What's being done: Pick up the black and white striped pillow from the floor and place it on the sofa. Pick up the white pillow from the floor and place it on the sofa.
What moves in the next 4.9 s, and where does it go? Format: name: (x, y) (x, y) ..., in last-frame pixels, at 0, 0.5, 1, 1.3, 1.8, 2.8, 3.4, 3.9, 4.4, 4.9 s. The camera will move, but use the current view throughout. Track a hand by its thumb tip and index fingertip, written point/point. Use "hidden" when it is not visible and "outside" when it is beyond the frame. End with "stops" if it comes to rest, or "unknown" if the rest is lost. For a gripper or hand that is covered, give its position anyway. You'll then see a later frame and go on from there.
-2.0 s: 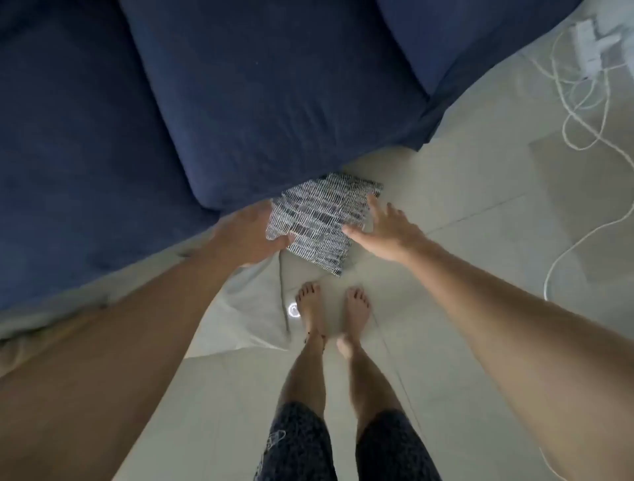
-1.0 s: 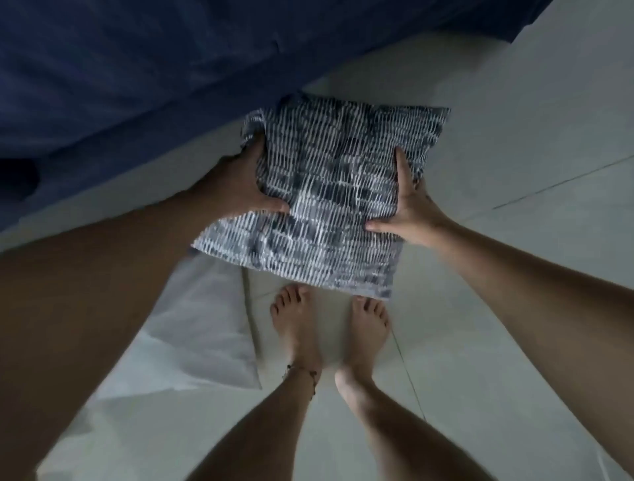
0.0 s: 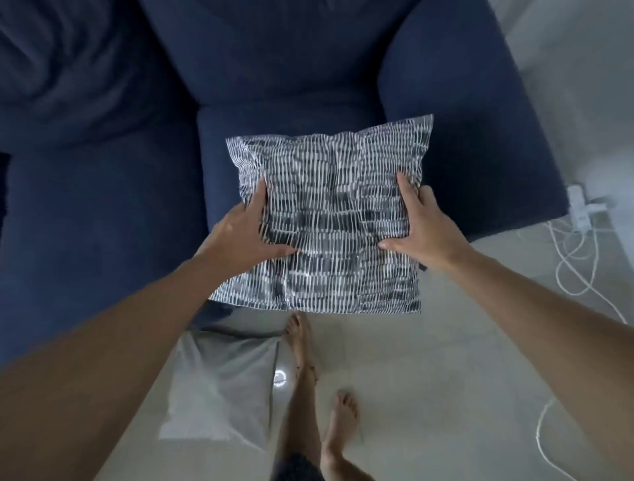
black and white striped pillow: (330, 220) (289, 49) (291, 52) (288, 43) (292, 57) stops
white pillow: (222, 387) (222, 387) (222, 387) (222, 387) (222, 387) (222, 387) (222, 387) (222, 387) (214, 389) (144, 456)
left hand: (297, 249)/(262, 176) (254, 98)/(194, 15) (256, 69)/(222, 49) outside (197, 97)/(201, 119) (124, 462)/(121, 429) (90, 478)/(85, 431) (164, 416)/(157, 377) (188, 414)/(177, 367) outside/(81, 424)
right hand: (378, 245)/(400, 170) (332, 83)/(352, 6) (347, 32)/outside outside (346, 96)/(375, 92) (233, 433)/(263, 389) (167, 476)/(210, 427) (216, 416)/(241, 379) (233, 401)/(257, 366) outside/(211, 418)

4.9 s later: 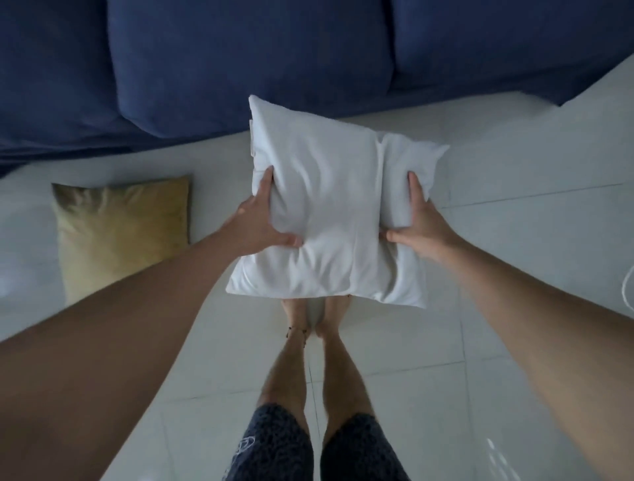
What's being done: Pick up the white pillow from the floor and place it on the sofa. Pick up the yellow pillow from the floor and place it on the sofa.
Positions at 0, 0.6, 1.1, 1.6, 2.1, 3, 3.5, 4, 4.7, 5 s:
white pillow: (332, 210) (321, 66) outside outside outside outside stops
left hand: (305, 241)/(267, 165) (201, 80)/outside unknown
right hand: (381, 233)/(413, 172) (478, 3)/outside unknown

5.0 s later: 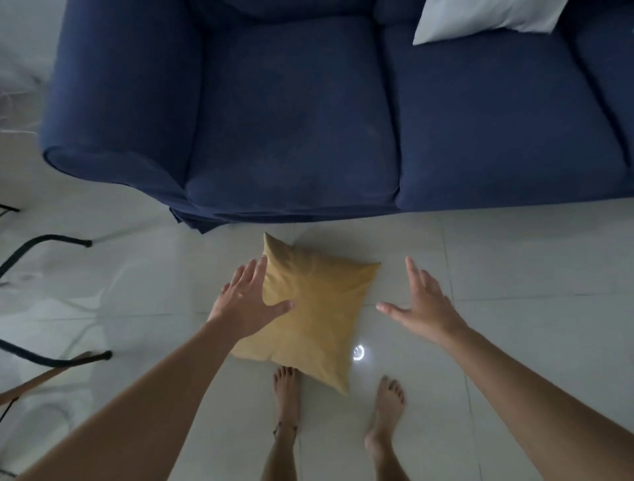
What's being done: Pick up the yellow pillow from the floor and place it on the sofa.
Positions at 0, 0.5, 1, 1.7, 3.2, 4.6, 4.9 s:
yellow pillow: (305, 309) (305, 309) (316, 310) (330, 281) (294, 2) (290, 5) (293, 9)
left hand: (294, 300)/(262, 252) (265, 311)/(254, 271) (283, 315)/(273, 272) (259, 292)/(241, 207) outside outside outside
right hand: (377, 304)/(411, 256) (329, 322)/(354, 289) (323, 321)/(347, 287) (348, 297)/(385, 226) outside outside outside

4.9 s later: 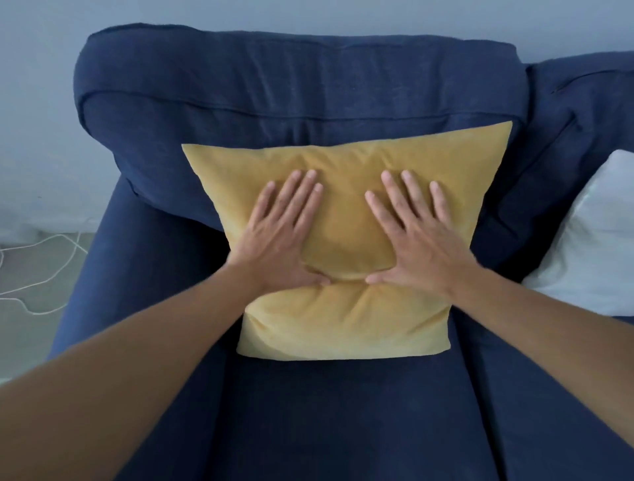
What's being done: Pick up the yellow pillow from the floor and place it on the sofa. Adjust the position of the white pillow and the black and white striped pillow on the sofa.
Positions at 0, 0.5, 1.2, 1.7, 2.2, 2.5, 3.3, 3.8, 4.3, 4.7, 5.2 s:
white pillow: (596, 246) (596, 246) (596, 246) (596, 246) (596, 246) (596, 246) (610, 229) (620, 230) stops
yellow pillow: (347, 243) (347, 251) (343, 248) (301, 244) stops
left hand: (334, 278)/(312, 184) (253, 258)/(209, 171) (309, 271)/(267, 183) (452, 314)/(427, 221) outside outside outside (614, 248)/(600, 162) outside outside outside
right hand: (367, 280)/(374, 189) (440, 262)/(473, 173) (419, 268)/(442, 180) (575, 303)/(624, 226) outside outside outside outside outside outside outside

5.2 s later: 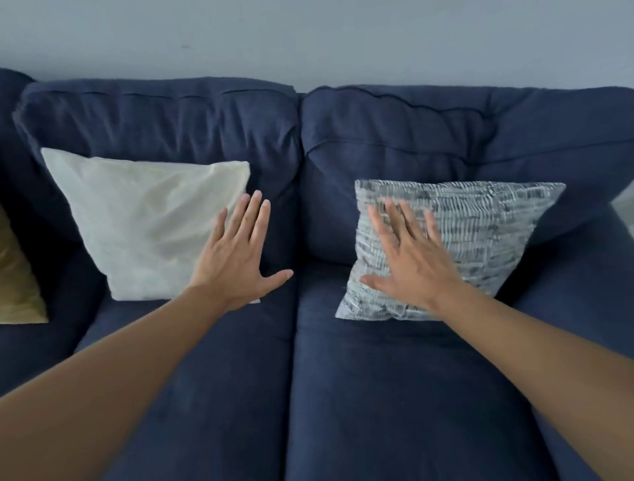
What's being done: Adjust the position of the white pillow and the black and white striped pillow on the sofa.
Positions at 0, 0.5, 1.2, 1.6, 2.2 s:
black and white striped pillow: (446, 248) (446, 248) (426, 245) (427, 249) (431, 243)
left hand: (290, 269)/(259, 203) (426, 296)/(404, 229) (416, 234)/(380, 178) (363, 181)/(360, 186) (361, 168)/(355, 176)
right hand: (359, 274)/(378, 202) (435, 296)/(450, 224) (480, 245)/(483, 189) (540, 193)/(532, 186) (558, 180)/(556, 181)

